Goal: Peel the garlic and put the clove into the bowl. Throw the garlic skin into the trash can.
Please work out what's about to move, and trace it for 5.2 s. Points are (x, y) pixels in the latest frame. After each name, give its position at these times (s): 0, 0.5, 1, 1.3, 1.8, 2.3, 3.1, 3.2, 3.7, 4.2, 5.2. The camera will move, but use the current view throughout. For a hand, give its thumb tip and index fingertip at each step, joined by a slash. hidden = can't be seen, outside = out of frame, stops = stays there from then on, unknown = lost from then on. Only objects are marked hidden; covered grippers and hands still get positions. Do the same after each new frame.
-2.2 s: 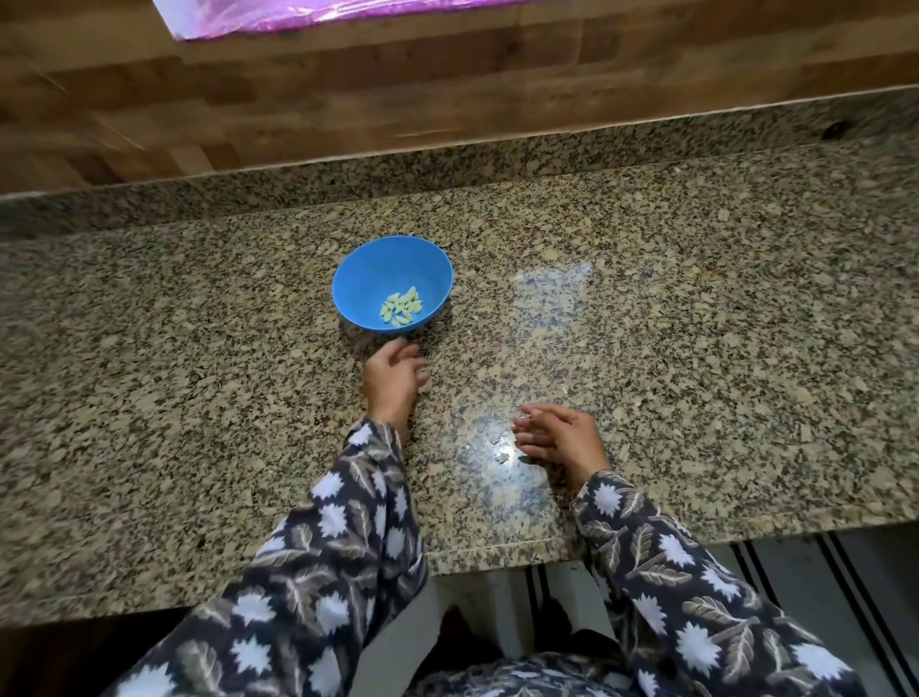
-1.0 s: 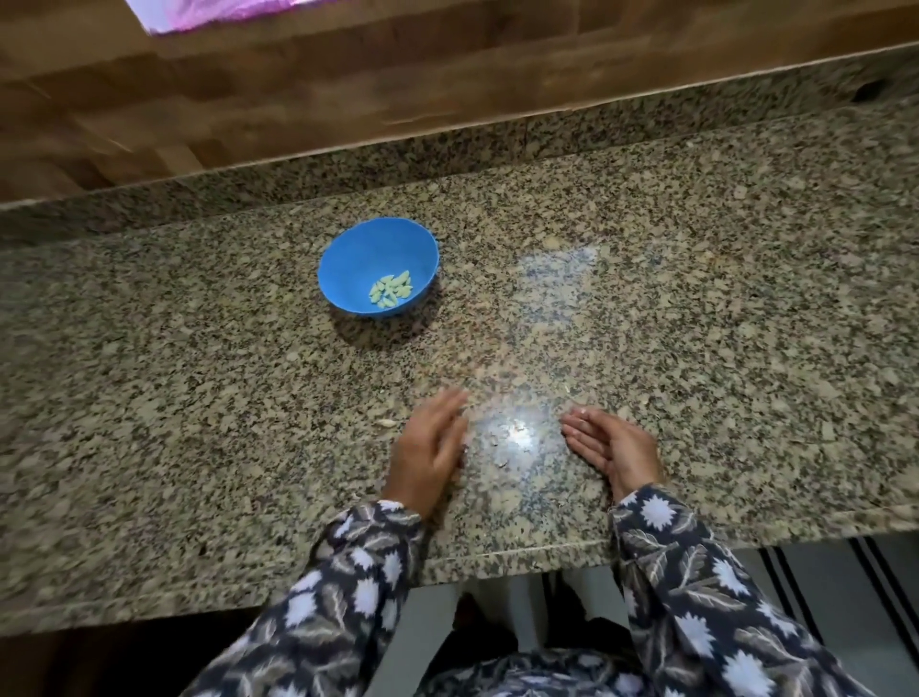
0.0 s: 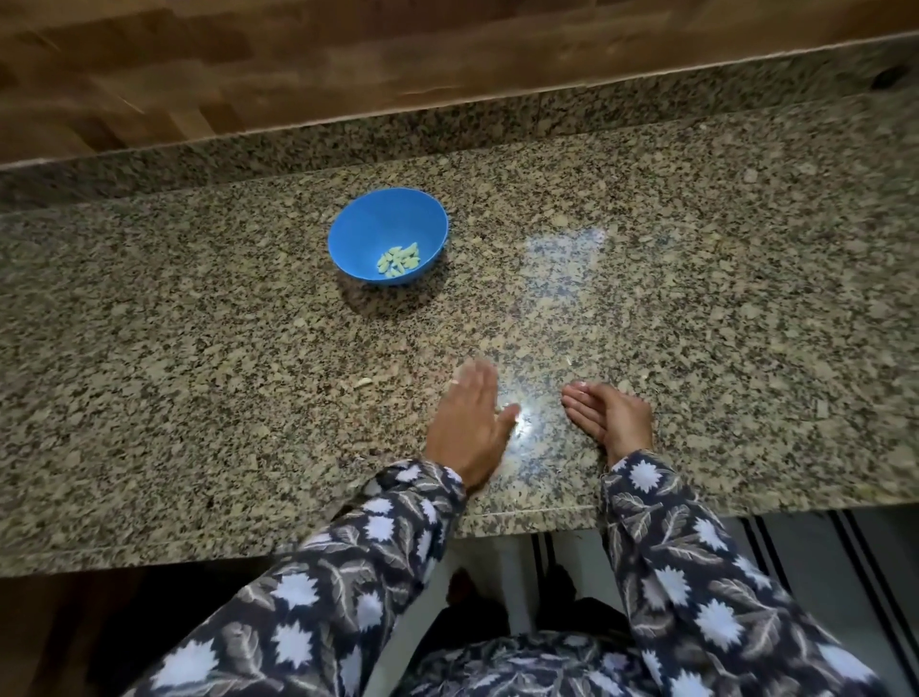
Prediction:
bits of garlic skin: (517, 423) (534, 428) (526, 430) (521, 431) (514, 432) (517, 432) (650, 428) (670, 431) (568, 425) (463, 423) outside
left hand: (517, 402)/(487, 360) (561, 448)/(518, 379) (613, 430)/(616, 388) (547, 453)/(567, 429) (483, 427)/(488, 414) (516, 426)/(516, 392) (585, 446)/(569, 385) (620, 457)/(622, 410) (462, 486)/(482, 465) (381, 453)/(390, 438) outside
right hand: (585, 382)/(568, 385) (642, 394)/(621, 388) (665, 403)/(642, 398) (638, 403)/(623, 401) (565, 410)/(550, 408) (523, 425)/(509, 422) (656, 428)/(650, 420) (672, 431)/(668, 426) (568, 421)/(567, 413) (464, 419)/(460, 414) outside

